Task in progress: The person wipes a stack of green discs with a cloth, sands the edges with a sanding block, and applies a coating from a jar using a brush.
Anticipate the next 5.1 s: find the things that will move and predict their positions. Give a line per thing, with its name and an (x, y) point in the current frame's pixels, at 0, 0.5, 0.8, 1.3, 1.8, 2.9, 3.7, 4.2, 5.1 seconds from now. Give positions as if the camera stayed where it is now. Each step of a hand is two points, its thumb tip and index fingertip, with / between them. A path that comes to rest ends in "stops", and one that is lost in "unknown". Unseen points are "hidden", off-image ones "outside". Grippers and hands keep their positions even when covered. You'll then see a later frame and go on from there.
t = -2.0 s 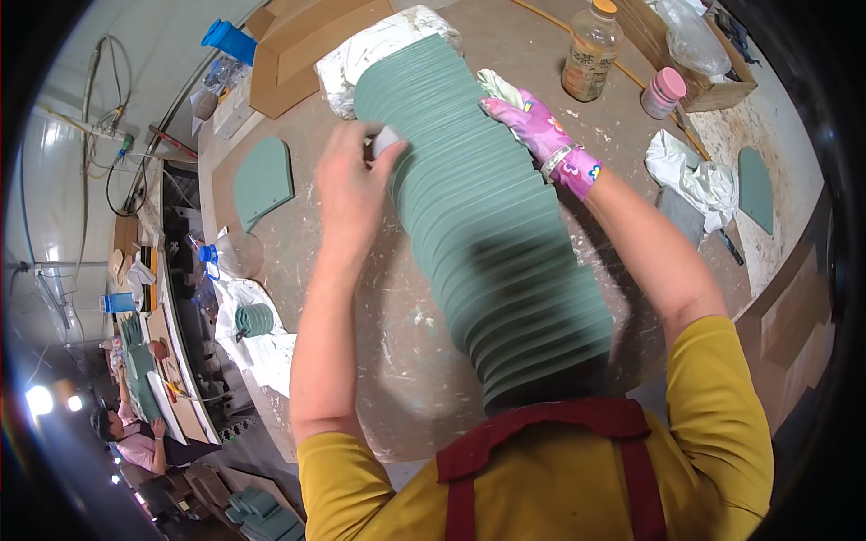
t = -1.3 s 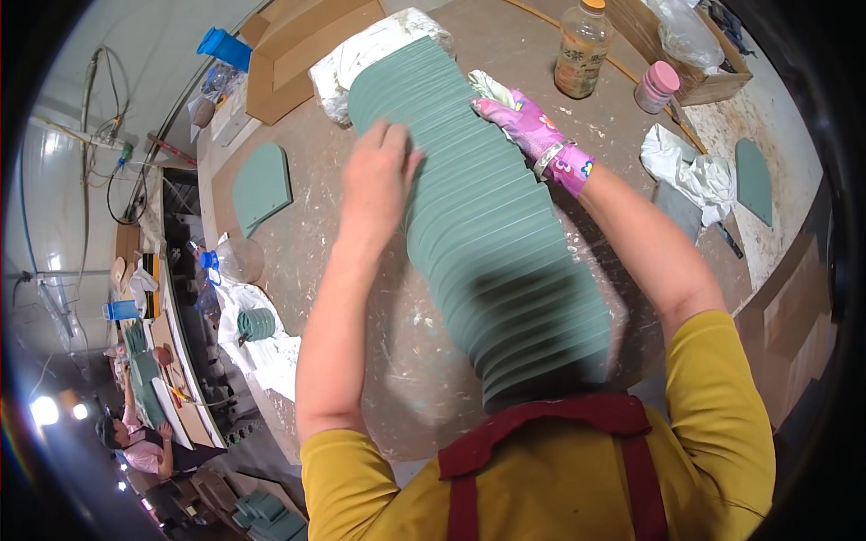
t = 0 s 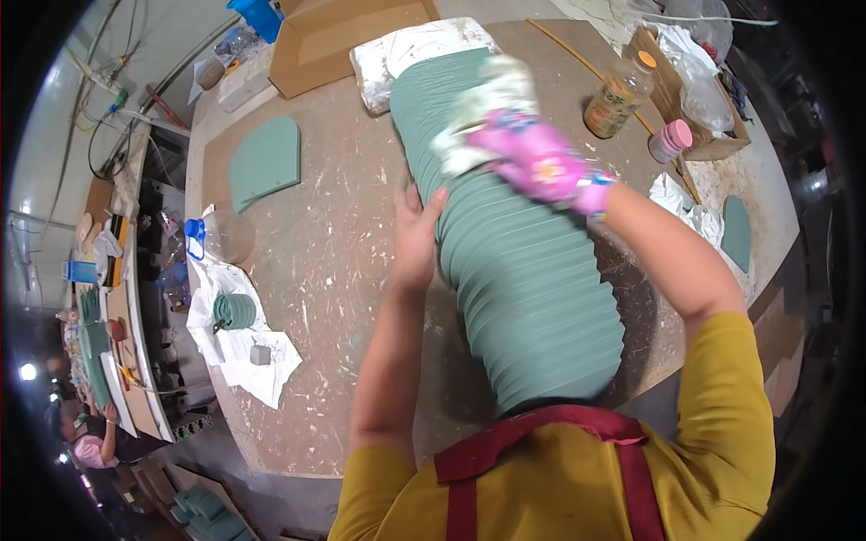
stack of green arch-shaped discs: (514, 243) (524, 236) (525, 222) (525, 216) (517, 217) (515, 208) (521, 218) (527, 217) (518, 208)
crumpled white wiping cloth: (480, 115) (436, 145) (491, 102) (531, 92) (500, 90) (506, 74) (414, 109) (413, 100) (402, 82)
left hand: (441, 185)/(414, 164) (449, 185)/(429, 167) (458, 184)/(425, 172) (456, 184)/(427, 170) (454, 187)/(422, 170) (443, 139)/(408, 126) (446, 143)/(412, 122) stops
right hand: (489, 162)/(471, 140) (445, 158)/(427, 146) (506, 112)/(496, 92) (543, 89)/(534, 76) (513, 94)/(501, 79) (521, 78)/(503, 60) (427, 114)/(411, 102) (431, 107)/(412, 94) (414, 82)/(407, 71)

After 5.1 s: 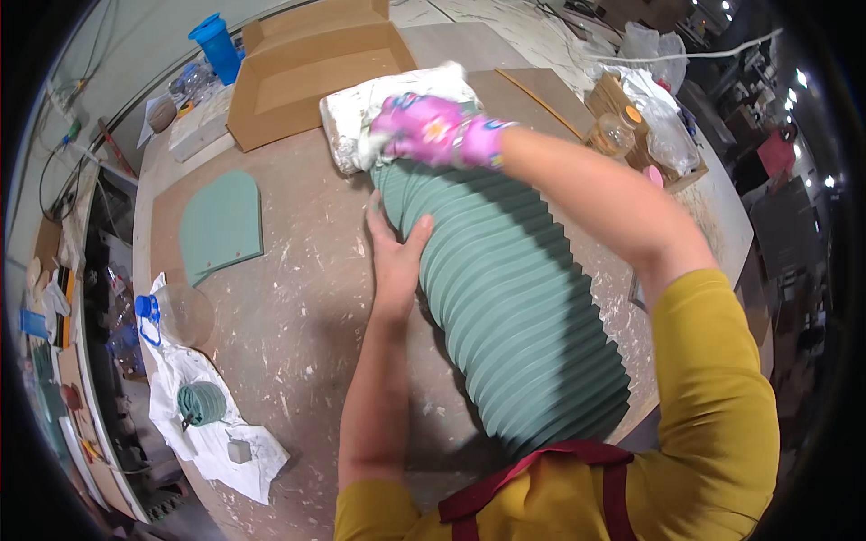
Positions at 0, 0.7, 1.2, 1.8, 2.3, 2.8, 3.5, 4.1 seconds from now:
stack of green arch-shaped discs: (501, 273) (503, 274) (496, 275) (497, 275) (493, 275) (502, 283) (513, 317) (515, 312)
crumpled white wiping cloth: (376, 142) (535, 115) (492, 110) (502, 97) (462, 136) (518, 160) (606, 260) (630, 293)
left hand: (430, 213)/(381, 191) (425, 213)/(377, 190) (423, 214)/(376, 193) (423, 213)/(376, 192) (422, 216)/(380, 192) (417, 208)/(373, 185) (414, 208)/(369, 187) (330, 164)/(349, 176)
right hand: (390, 142)/(381, 129) (533, 100)/(535, 100) (486, 109)/(486, 103) (500, 89)/(497, 73) (483, 145)/(469, 123) (515, 168)/(504, 147) (621, 246)/(621, 226) (595, 256)/(596, 204)

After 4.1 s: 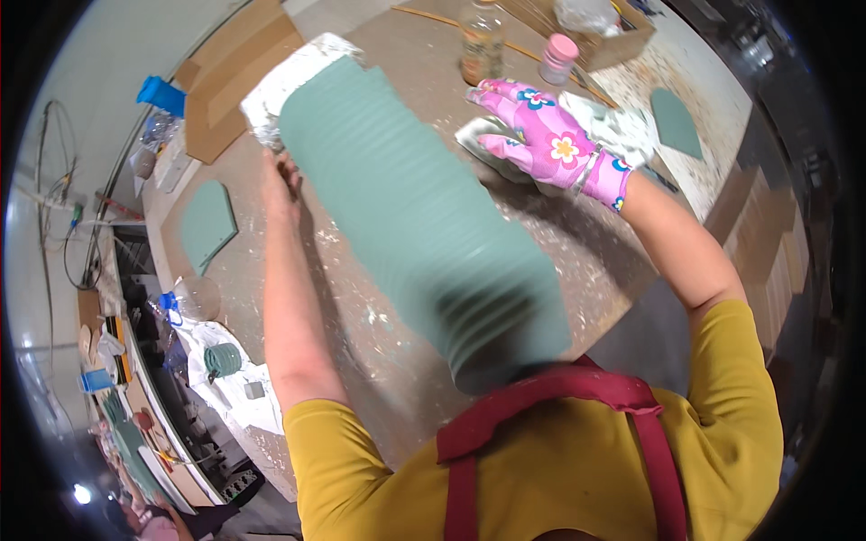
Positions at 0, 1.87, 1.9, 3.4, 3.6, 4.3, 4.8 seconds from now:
stack of green arch-shaped discs: (417, 216) (462, 269) (463, 269) (483, 300) (503, 290) (483, 284) (464, 270)
left hand: (265, 148)/(287, 149) (320, 216)/(338, 196) (320, 216)/(338, 197) (339, 185)/(310, 212) (347, 174)/(315, 197) (343, 167)/(313, 187) (309, 240)/(319, 218)
right hand: (486, 142)/(477, 92) (550, 253)/(535, 204) (551, 247)/(531, 198) (601, 334)/(565, 318) (624, 330)/(592, 308) (584, 318)/(571, 269) (559, 333)/(549, 263)

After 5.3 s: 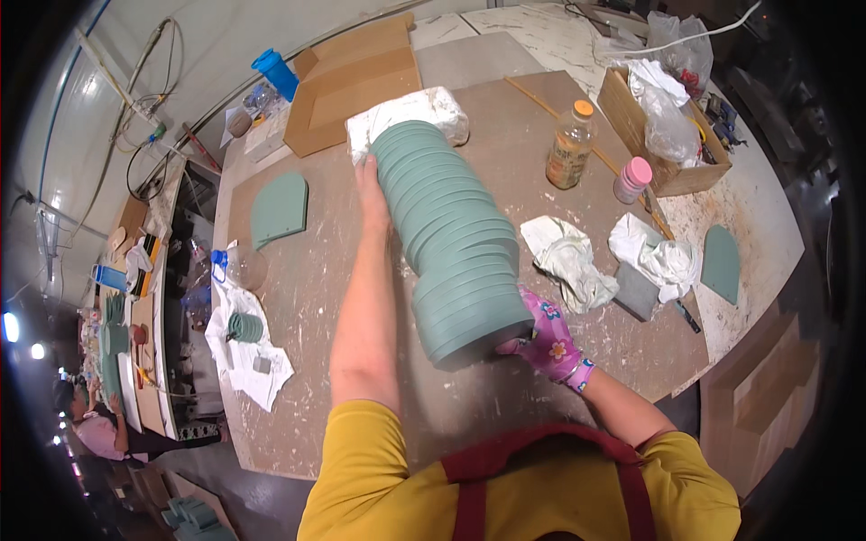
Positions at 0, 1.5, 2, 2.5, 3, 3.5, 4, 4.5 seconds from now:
stack of green arch-shaped discs: (451, 241) (452, 254) (446, 253) (445, 251) (439, 255) (439, 254) (452, 251) (461, 269)
left hand: (367, 155)/(372, 149) (412, 305)/(436, 295) (397, 262)/(425, 261) (380, 223)/(401, 227) (360, 194)/(382, 201) (364, 169)/(389, 168) (379, 224)/(411, 219) (421, 383)/(407, 342)
right hand: (498, 349)/(519, 283) (507, 245)/(494, 236) (484, 208)/(468, 212) (464, 171)/(443, 186) (444, 153)/(445, 161) (436, 135)/(420, 146) (463, 186)/(467, 185) (566, 283)/(537, 257)

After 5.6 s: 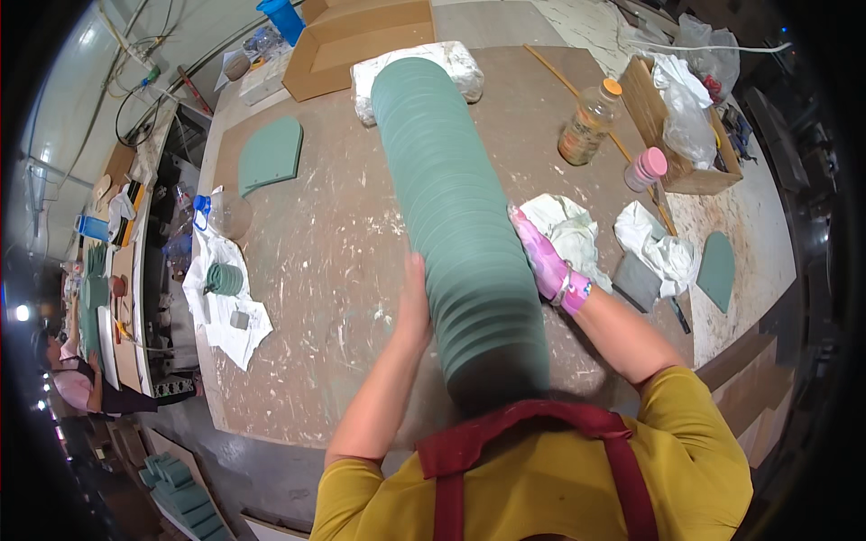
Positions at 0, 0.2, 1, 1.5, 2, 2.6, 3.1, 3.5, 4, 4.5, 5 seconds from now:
stack of green arch-shaped discs: (463, 227) (460, 224) (453, 222) (450, 244) (450, 244) (468, 254) (474, 222) (471, 229) (475, 224) (482, 236) (482, 240)
large gray sanding block: (636, 281) (636, 281) hidden hidden (631, 276) (632, 279) (457, 354) (452, 340) (475, 339) (546, 245) (473, 299)
left hand: (411, 249)/(428, 250) (370, 197)/(394, 193) (368, 122)/(397, 136) (365, 131)/(372, 143) (456, 391)/(407, 340) (482, 372)/(433, 328) (491, 360)/(456, 326) (490, 358)/(440, 329) (537, 354)/(551, 330) (539, 356)/(554, 332) (540, 360)/(555, 337)
right hand: (511, 204)/(488, 208) (500, 153)/(505, 145) (452, 92)/(434, 113) (476, 97)/(491, 85) (634, 295)/(648, 260) (630, 318)/(649, 267) (503, 363)/(448, 342) (443, 340)/(463, 310) (509, 352)/(478, 329) (584, 272)/(546, 231) (523, 310)/(470, 297)

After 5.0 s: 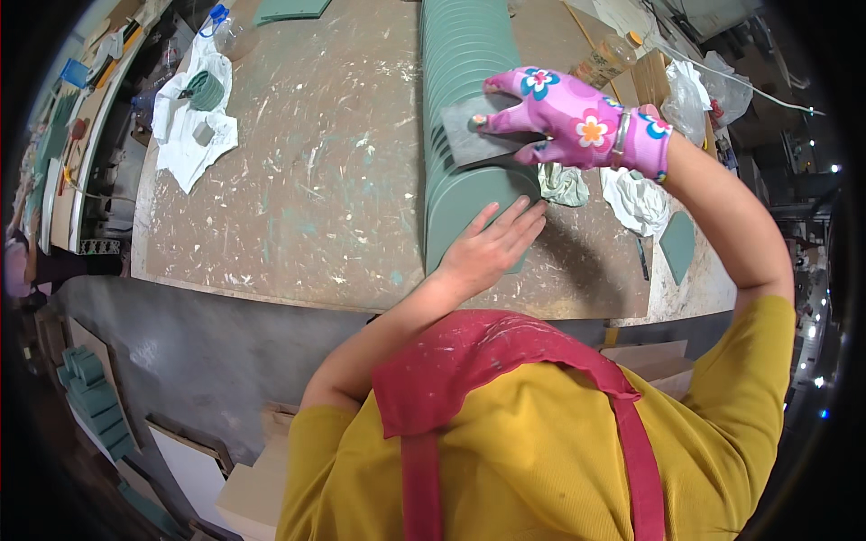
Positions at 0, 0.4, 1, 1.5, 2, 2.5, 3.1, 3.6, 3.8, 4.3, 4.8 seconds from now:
large gray sanding block: (480, 128) (588, 93) (546, 196) (545, 211) (498, 144) (551, 88) (557, 81) (567, 73) (576, 52) (549, 148) (552, 116)
left hand: (513, 239)/(535, 216) (512, 247)/(546, 226) (466, 223)/(410, 160) (464, 237)/(411, 175) (509, 253)/(531, 220) (509, 242)/(536, 215) (508, 239)/(538, 216) (511, 240)/(539, 220) (491, 246)/(515, 198) (475, 218)/(427, 140) (468, 180)/(429, 114)
right hand: (526, 154)/(481, 120) (608, 102)/(599, 79) (571, 207)/(548, 190) (571, 220)/(548, 205) (515, 177)/(497, 132) (574, 128)/(552, 78) (590, 109)/(559, 68) (603, 90)/(568, 57) (592, 71)/(584, 34) (568, 155)/(550, 147) (561, 127)/(561, 114)

